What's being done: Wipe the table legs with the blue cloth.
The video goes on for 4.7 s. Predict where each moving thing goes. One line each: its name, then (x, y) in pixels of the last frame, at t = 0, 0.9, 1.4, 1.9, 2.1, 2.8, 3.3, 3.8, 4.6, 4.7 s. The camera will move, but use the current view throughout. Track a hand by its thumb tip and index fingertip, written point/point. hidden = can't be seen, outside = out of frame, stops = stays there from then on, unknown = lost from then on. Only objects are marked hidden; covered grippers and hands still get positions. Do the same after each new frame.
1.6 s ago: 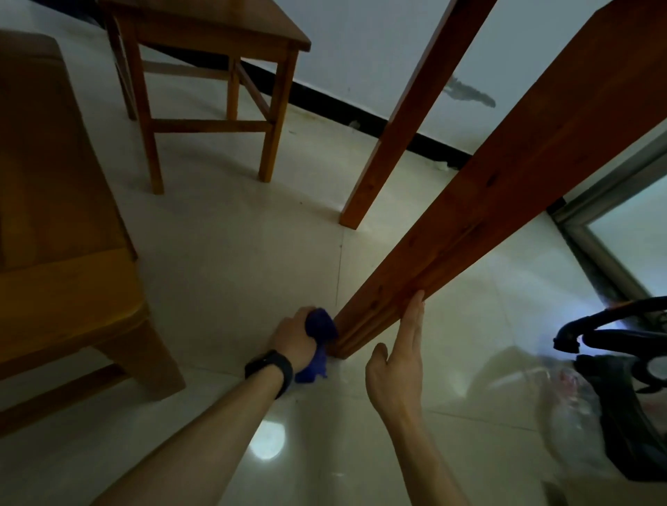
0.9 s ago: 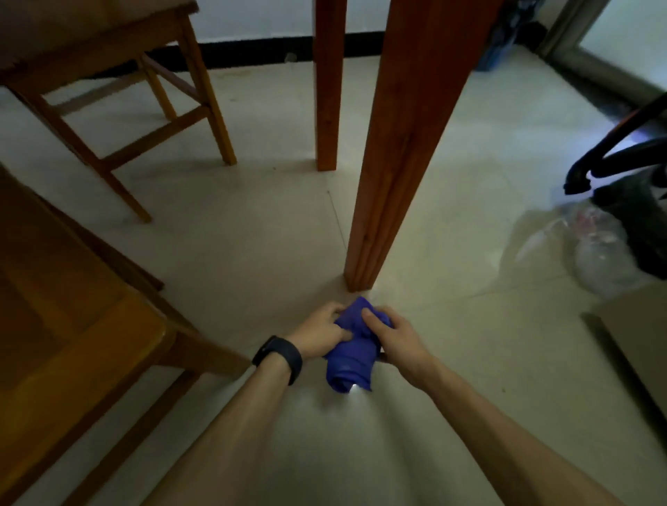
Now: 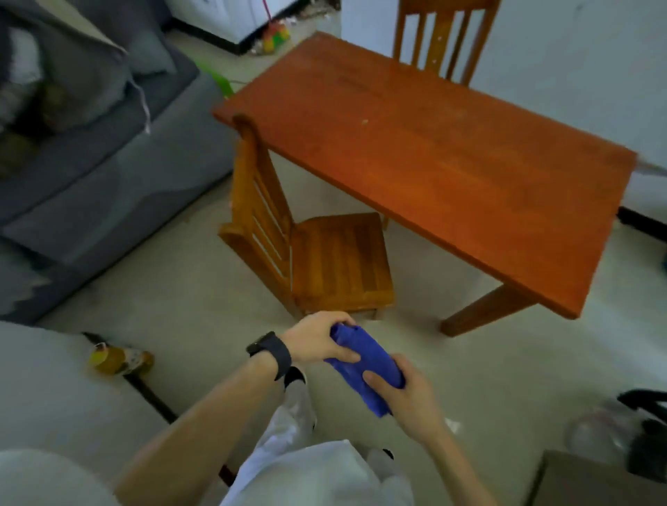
blue cloth: (366, 363) (72, 227) (116, 119) (168, 93) (171, 111) (220, 150) (241, 186) (245, 176) (249, 168) (240, 152)
left hand: (361, 360)/(359, 337) (70, 215)/(61, 200) (58, 102)/(72, 101) (139, 71)/(150, 76) (171, 77)/(183, 80) (216, 115)/(229, 111) (215, 112)/(228, 110) (216, 109)/(228, 108) (216, 113)/(231, 104) (214, 113)/(226, 100)
right hand: (365, 377)/(373, 370) (79, 223)/(62, 195) (120, 114)/(124, 103) (170, 92)/(183, 83) (169, 112)/(185, 106) (218, 154)/(230, 156) (240, 188)/(250, 191) (245, 177)/(254, 177) (246, 174)/(253, 165) (239, 158)/(244, 150)

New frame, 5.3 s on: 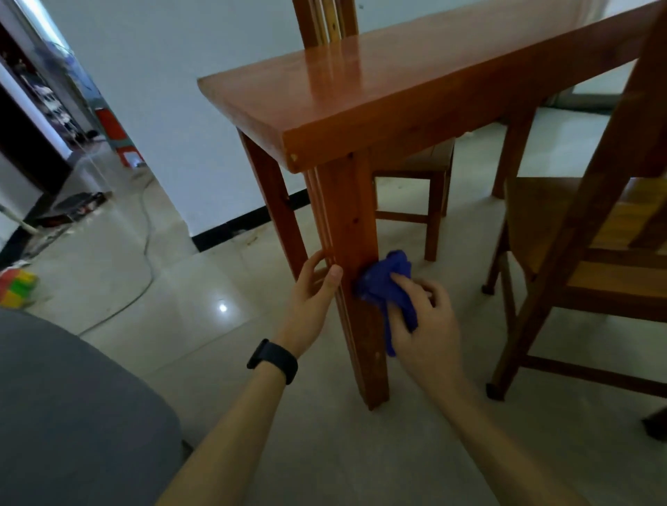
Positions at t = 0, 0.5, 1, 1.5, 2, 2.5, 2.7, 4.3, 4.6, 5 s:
blue cloth: (387, 290) (367, 334) (349, 235) (378, 317) (386, 390) (378, 399) (378, 370) (342, 360) (351, 372) (358, 353)
left hand: (343, 265)/(333, 247) (333, 266)/(328, 250) (336, 269)/(332, 249) (349, 285)/(324, 247) (350, 291)/(322, 259) (355, 317)/(333, 291) (354, 316)/(332, 290) (319, 291)/(335, 295) (320, 301)/(334, 305) (316, 299)/(327, 293)
right hand: (390, 306)/(397, 272) (375, 360)/(362, 332) (353, 258)/(362, 216) (381, 329)/(396, 302) (386, 396)/(405, 383) (377, 408)/(395, 394) (372, 381)/(395, 368) (337, 381)/(329, 347) (353, 376)/(356, 346) (363, 362)/(361, 324)

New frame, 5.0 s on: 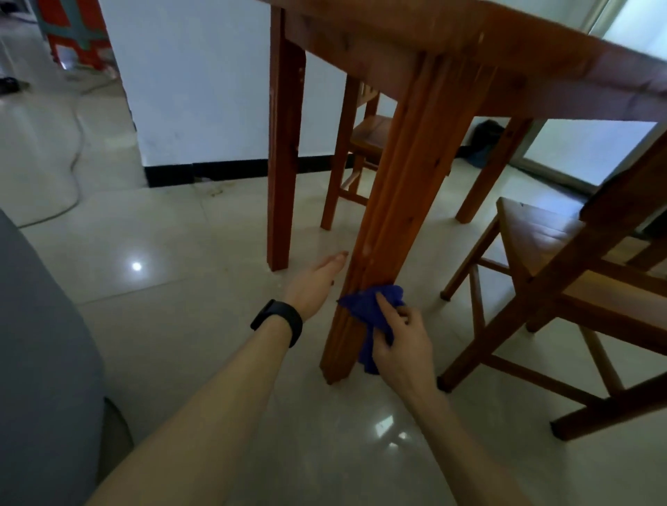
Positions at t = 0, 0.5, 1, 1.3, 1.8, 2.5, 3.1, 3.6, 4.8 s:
blue cloth: (372, 315) (365, 327) (342, 270) (311, 139) (334, 258) (352, 260) (355, 256) (333, 305) (341, 383)
left hand: (344, 251)/(348, 250) (336, 259)/(339, 269) (346, 255)/(344, 239) (318, 133)/(301, 105) (334, 278)/(341, 250) (356, 270)/(346, 244) (352, 260)/(344, 233) (330, 305)/(325, 280) (336, 371)/(330, 362)
right hand: (375, 325)/(382, 287) (371, 343)/(355, 310) (352, 280)/(356, 246) (425, 193)/(451, 167) (427, 193)/(455, 162) (403, 246)/(424, 219) (389, 289)/(396, 273) (356, 329)/(384, 306) (357, 358)/(372, 319)

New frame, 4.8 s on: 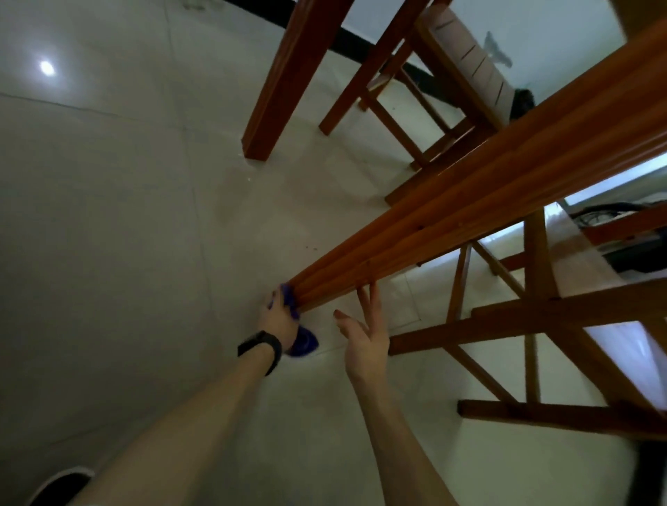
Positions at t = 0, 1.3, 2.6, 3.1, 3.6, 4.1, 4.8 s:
blue cloth: (296, 323) (259, 352) (641, 246) (436, 310) (399, 302) (355, 303) (288, 380)
left hand: (296, 310)/(289, 295) (320, 275)/(343, 230) (497, 256)/(557, 150) (463, 242)/(540, 141) (334, 258)/(353, 223) (297, 281)/(327, 245) (236, 322)/(246, 301)
right hand: (340, 318)/(372, 278) (275, 351)/(286, 331) (642, 252)/outside (412, 329)/(446, 281) (398, 323)/(408, 276) (365, 318)/(357, 281) (290, 374)/(282, 341)

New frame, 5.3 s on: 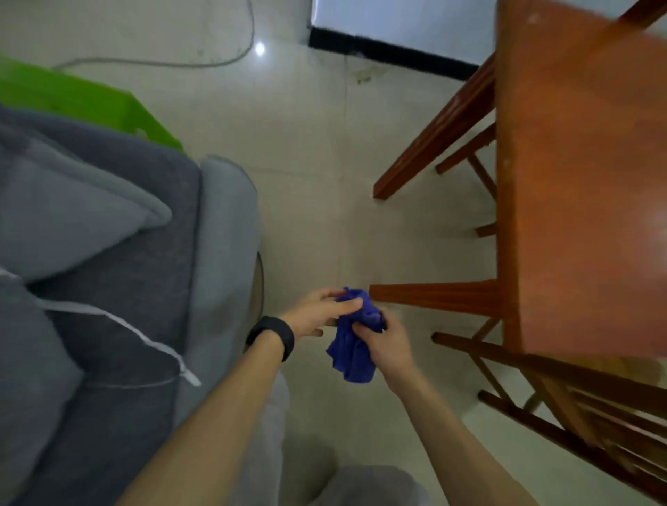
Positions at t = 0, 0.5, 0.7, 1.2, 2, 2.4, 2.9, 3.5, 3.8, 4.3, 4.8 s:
blue cloth: (355, 335) (475, 136) (571, 33) outside outside outside (453, 54) (471, 79) (408, 144) (414, 138) (434, 119)
left hand: (363, 298)/(349, 291) (457, 82)/(467, 26) outside outside outside outside outside/(530, 8) (473, 53)/(493, 66) (458, 77)/(483, 83) (447, 76)/(467, 91) (458, 69)/(461, 91)
right hand: (355, 327)/(358, 310) (578, 58)/(536, 97) outside/(577, 26) outside outside (510, 1)/outside (434, 57)/(455, 58) (456, 81)/(477, 82) (402, 144)/(415, 154) (400, 145)/(420, 133) (418, 127)/(439, 111)

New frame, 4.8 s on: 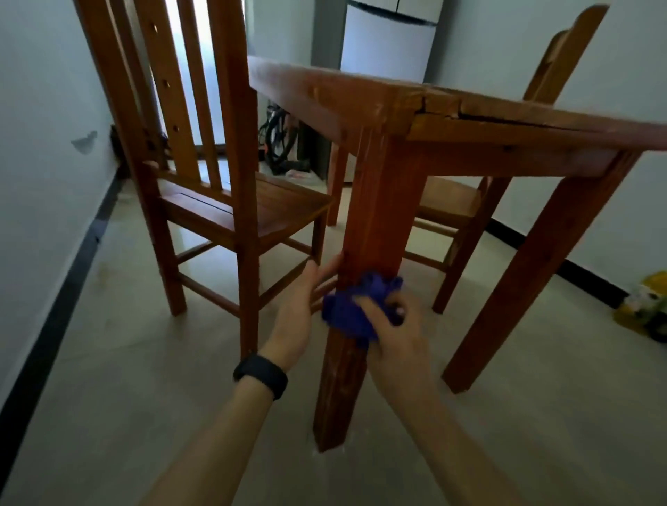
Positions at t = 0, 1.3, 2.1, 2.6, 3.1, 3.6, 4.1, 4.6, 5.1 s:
blue cloth: (361, 308) (368, 357) (339, 442) (314, 471) (320, 477) (304, 432) (296, 309) (322, 332) (322, 370)
left hand: (314, 262)/(348, 255) (350, 287)/(343, 266) (368, 318)/(343, 287) (358, 313)/(341, 288) (351, 322)/(332, 295) (334, 340)/(333, 327) (298, 293)/(283, 270) (327, 345)/(319, 314) (325, 381)/(321, 351)
right hand: (363, 338)/(355, 297) (362, 361)/(369, 350) (340, 441)/(361, 428) (326, 462)/(335, 458) (334, 471)/(329, 464) (312, 431)/(312, 404) (361, 340)/(361, 323) (380, 302)/(391, 257) (377, 327)/(385, 278)

